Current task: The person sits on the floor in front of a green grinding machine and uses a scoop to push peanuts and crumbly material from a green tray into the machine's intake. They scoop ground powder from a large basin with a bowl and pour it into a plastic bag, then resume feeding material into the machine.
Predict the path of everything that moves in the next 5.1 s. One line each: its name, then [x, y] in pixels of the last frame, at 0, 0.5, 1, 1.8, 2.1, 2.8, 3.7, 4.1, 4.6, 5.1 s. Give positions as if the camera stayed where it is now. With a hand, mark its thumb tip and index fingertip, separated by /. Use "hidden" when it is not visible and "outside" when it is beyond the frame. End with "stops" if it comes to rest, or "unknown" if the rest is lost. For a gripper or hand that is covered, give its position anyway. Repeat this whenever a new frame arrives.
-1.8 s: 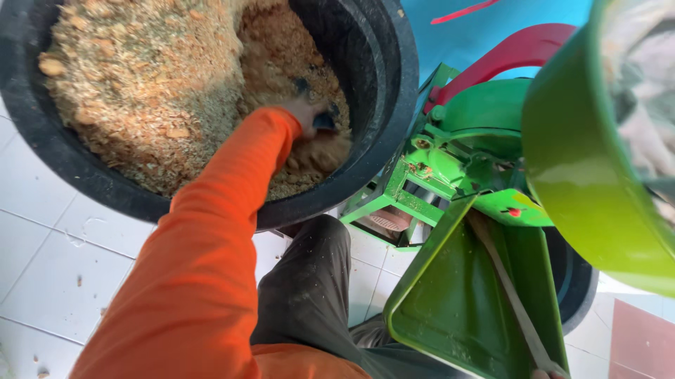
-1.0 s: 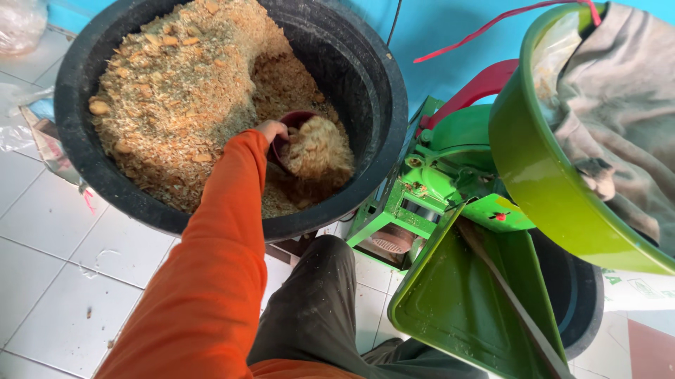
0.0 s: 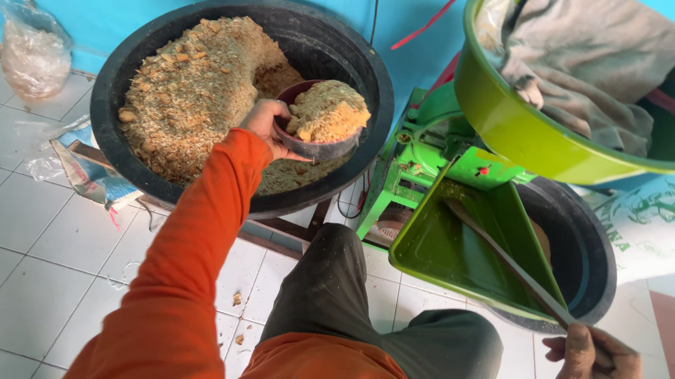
maroon plastic bowl: [319, 124] [410, 171] [458, 197] [491, 198] [498, 198] [479, 208] [333, 112] [291, 115] [307, 130] [307, 130]
long wooden spatula: [519, 274] [580, 308] [619, 318] [631, 334] [643, 340] [627, 293] [557, 252] [538, 241] [556, 259] [512, 229]
left hand: [289, 110]/[305, 112] [382, 152]/[403, 153] [457, 174]/[461, 151] [487, 236]/[520, 177] [491, 231]/[526, 176] [473, 237]/[485, 190] [324, 117]/[320, 110] [291, 78]/[269, 100] [423, 231]/[436, 219] [426, 222]/[425, 223]
right hand: [580, 324]/[591, 338] outside/[661, 378] outside outside outside [672, 302]/outside [594, 274]/[618, 292] [594, 272]/[616, 285] [610, 290]/[626, 306] [551, 282]/[561, 285]

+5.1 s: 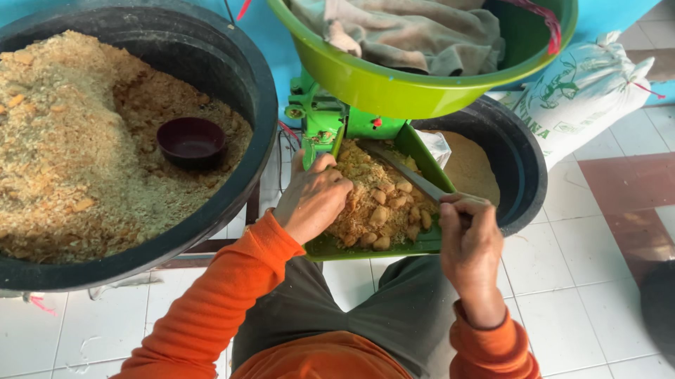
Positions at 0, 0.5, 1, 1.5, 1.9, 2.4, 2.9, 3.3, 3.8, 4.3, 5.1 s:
long wooden spatula: [413, 177] [452, 190] [408, 173] [440, 188] [408, 186] [409, 188] [406, 188] [393, 181] [418, 176] [423, 194] [410, 191]
left hand: [339, 196]/[338, 198] [338, 173]/[345, 172] [340, 191]/[343, 190] [335, 177]/[330, 180] [339, 183]/[338, 183] [338, 185]/[340, 182] [338, 183]/[341, 181] [336, 186]/[342, 177] [338, 186]/[372, 170] [330, 182]/[329, 185] [332, 186]/[330, 187]
right hand: [461, 216]/[469, 216] [509, 206]/[527, 211] [440, 209]/[451, 212] [487, 207]/[502, 210] [459, 221]/[471, 223] [442, 213]/[458, 216] [439, 221]/[454, 227] [415, 219]/[426, 219] [444, 215]/[456, 215] [462, 215]/[477, 219] [452, 216]/[468, 222]

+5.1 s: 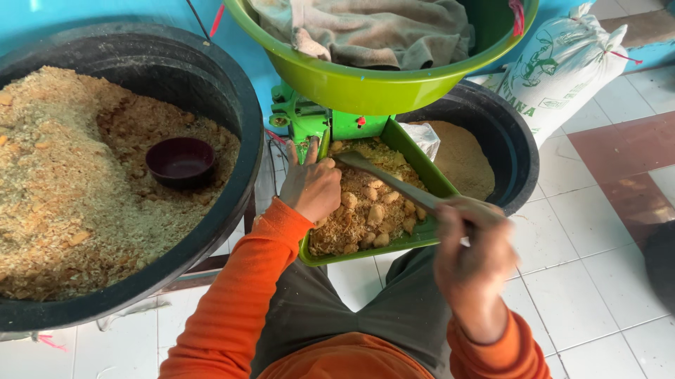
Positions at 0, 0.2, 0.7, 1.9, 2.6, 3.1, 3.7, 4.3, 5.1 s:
long wooden spatula: [399, 185] [391, 175] [387, 188] [438, 186] [415, 192] [392, 173] [398, 192] [381, 189] [423, 186]
left hand: [325, 189]/[323, 190] [327, 189]/[324, 189] [329, 183]/[326, 185] [332, 180]/[352, 174] [325, 183]/[321, 192] [324, 186]/[321, 194] [327, 188]/[321, 194] [329, 184]/[328, 188] [334, 191]/[359, 173]
right hand: [443, 204]/[459, 209] [439, 200]/[456, 206] [419, 207]/[431, 211] [477, 203]/[496, 202] [459, 201]/[474, 197] [419, 219]/[430, 216] [445, 225]/[462, 225] [408, 220]/[419, 218] [459, 214]/[468, 215]

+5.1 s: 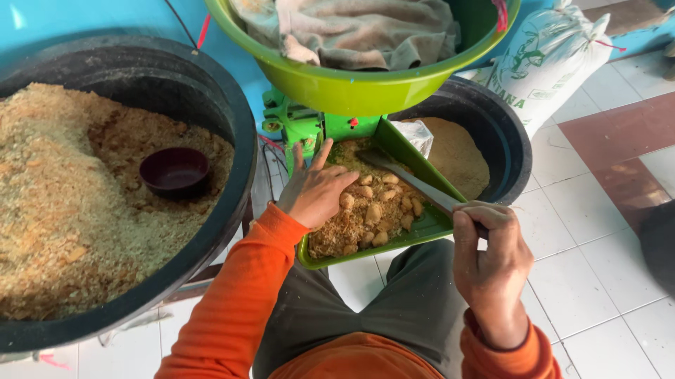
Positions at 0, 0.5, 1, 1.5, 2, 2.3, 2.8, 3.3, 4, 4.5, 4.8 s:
long wooden spatula: [418, 184] [471, 207] [475, 214] [425, 173] [400, 187] [394, 184] [432, 190] [404, 185] [392, 196] [395, 187] [398, 184]
left hand: [331, 193]/[354, 174] [343, 190]/[376, 174] [352, 215]/[358, 197] [342, 220]/[354, 202] [342, 223]/[356, 205] [341, 220]/[351, 205] [340, 208]/[341, 200] [330, 189]/[325, 189] [331, 196]/[324, 195] stops
right hand: [455, 210]/[463, 210] [562, 241]/[584, 242] [538, 239]/[545, 242] [456, 195]/[471, 191] [438, 206]/[447, 200] [429, 212]/[439, 207] [474, 233]/[486, 227] [441, 229]/[462, 222] [413, 231]/[434, 227] [429, 219]/[448, 218] [435, 218]/[453, 216]

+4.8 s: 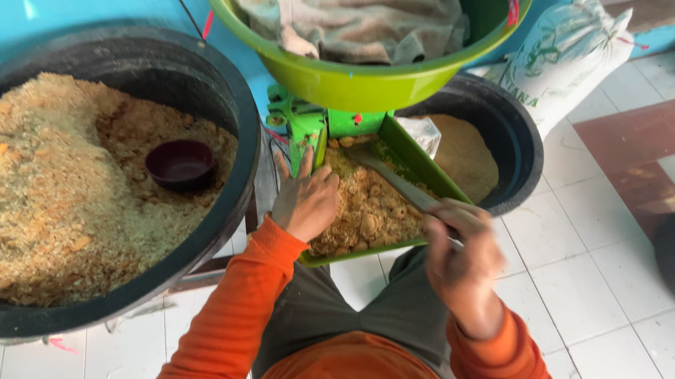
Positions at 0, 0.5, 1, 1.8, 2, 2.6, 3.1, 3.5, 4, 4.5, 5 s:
long wooden spatula: [399, 183] [429, 178] [384, 165] [387, 167] [411, 177] [473, 204] [404, 171] [410, 177] [376, 193] [378, 171] [399, 178]
left hand: [330, 193]/[325, 191] [331, 193]/[327, 187] [329, 191]/[326, 187] [330, 190]/[328, 186] [331, 192]/[328, 189] [349, 166]/[356, 164] [335, 202]/[328, 191] [337, 203]/[329, 196] [338, 202]/[329, 197] [339, 204]/[330, 200] [339, 205]/[333, 189]
right hand: [437, 219]/[455, 218] [485, 198]/[505, 202] [412, 182]/[441, 180] [417, 203]/[428, 201] [459, 211]/[472, 213] [538, 233]/[559, 238] [439, 215]/[449, 209] [441, 204]/[453, 197] [404, 213]/[419, 209] [422, 204]/[428, 204] [427, 220]/[432, 211]

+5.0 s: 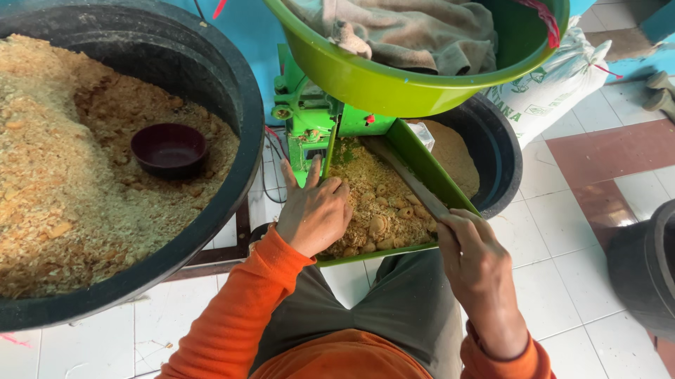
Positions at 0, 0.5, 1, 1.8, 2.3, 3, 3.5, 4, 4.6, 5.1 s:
long wooden spatula: [413, 183] [399, 168] [427, 193] [471, 206] [447, 209] [519, 211] [464, 202] [500, 201] [439, 151] [418, 140]
left hand: [347, 205]/[340, 189] [344, 206]/[337, 192] [346, 206]/[338, 198] [345, 202]/[337, 194] [341, 203]/[338, 195] [381, 189]/[399, 166] [408, 186]/[439, 169] [465, 156]/[468, 148] [447, 164]/[452, 150] [429, 165]/[439, 155]
right hand: [439, 226]/[444, 217] [413, 197]/[414, 183] [470, 236]/[467, 218] [536, 259]/[536, 234] [515, 248]/[506, 230] [547, 288]/[530, 273] [473, 270]/[458, 254] [536, 216]/[538, 219] [451, 141]/[445, 142] [414, 121]/[403, 120]

